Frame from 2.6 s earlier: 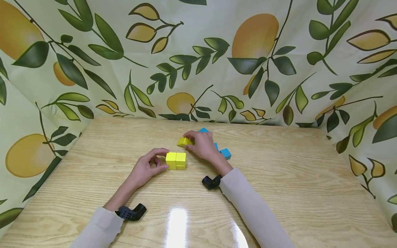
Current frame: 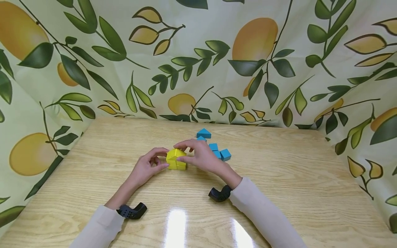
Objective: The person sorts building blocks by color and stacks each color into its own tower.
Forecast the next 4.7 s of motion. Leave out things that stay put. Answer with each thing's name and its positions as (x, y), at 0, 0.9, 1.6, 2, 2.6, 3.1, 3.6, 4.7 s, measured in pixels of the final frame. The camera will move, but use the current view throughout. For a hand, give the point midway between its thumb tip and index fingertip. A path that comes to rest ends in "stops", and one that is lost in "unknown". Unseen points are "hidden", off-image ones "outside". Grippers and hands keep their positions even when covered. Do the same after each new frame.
blue cube: (217, 154) (217, 154) (217, 154) (217, 154) (217, 154) (217, 154) (217, 157) (216, 164)
left hand: (169, 158) (169, 159) (168, 159) (159, 149) (203, 168) (217, 165) (216, 161) (215, 166)
right hand: (177, 154) (177, 155) (179, 152) (196, 145) (223, 150) (223, 157) (220, 159) (217, 166)

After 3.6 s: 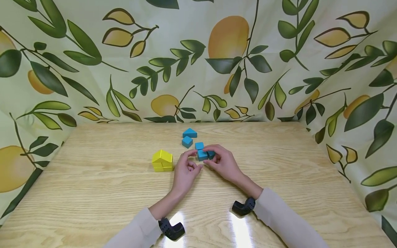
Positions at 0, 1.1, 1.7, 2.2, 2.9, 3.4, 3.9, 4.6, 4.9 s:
blue cube: (202, 155) (201, 163) (199, 165) stops
blue cube: (211, 154) (211, 154) (211, 154) (211, 154) (211, 152) (212, 151) (212, 151) (211, 162) (210, 164)
left hand: (201, 159) (201, 164) (198, 168) stops
right hand: (205, 157) (203, 164) (203, 167) (207, 160) (212, 153) (214, 152) (215, 152) (215, 162) (213, 165)

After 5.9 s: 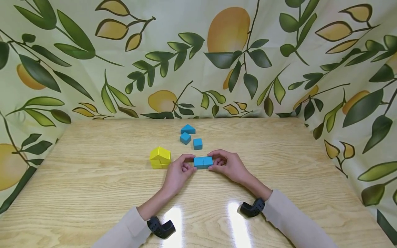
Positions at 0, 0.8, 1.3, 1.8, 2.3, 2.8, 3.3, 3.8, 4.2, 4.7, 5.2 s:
blue cube: (198, 144) (198, 144) (198, 144) (198, 144) (199, 142) (199, 146) (199, 154) (199, 158) stops
right hand: (210, 163) (206, 145) (200, 143) (201, 143) (202, 141) (203, 145) (202, 155) stops

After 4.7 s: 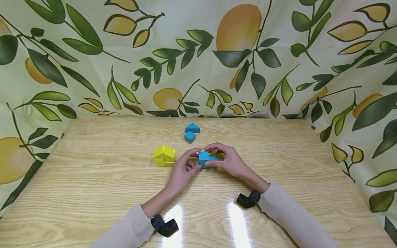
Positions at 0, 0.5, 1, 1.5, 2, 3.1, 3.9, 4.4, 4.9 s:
right hand: (207, 157) (207, 157) (207, 157) (207, 157) (207, 157) (208, 155) (203, 132) (190, 135) (192, 138)

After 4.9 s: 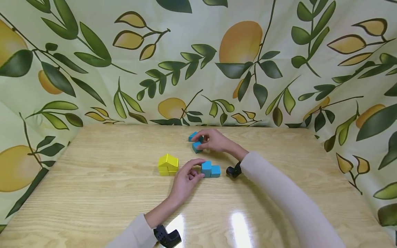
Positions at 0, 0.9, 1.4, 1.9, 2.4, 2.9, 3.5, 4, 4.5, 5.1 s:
blue cube: (197, 147) (206, 150) (208, 152) (215, 150) (219, 162) (217, 166) stops
right hand: (195, 146) (205, 151) (209, 151) (216, 150) (221, 162) (218, 167) (217, 168) (217, 168) (216, 168) (220, 158)

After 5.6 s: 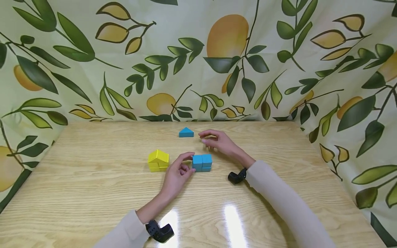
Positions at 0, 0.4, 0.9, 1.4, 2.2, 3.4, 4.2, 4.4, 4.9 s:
blue triangular block: (186, 132) (186, 132) (186, 132) (185, 134) (185, 137) (187, 140) (196, 135) (199, 137) (203, 151)
right hand: (203, 138) (196, 133) (191, 127) (189, 128) (188, 134) (189, 138) (201, 135) (204, 137) (208, 150)

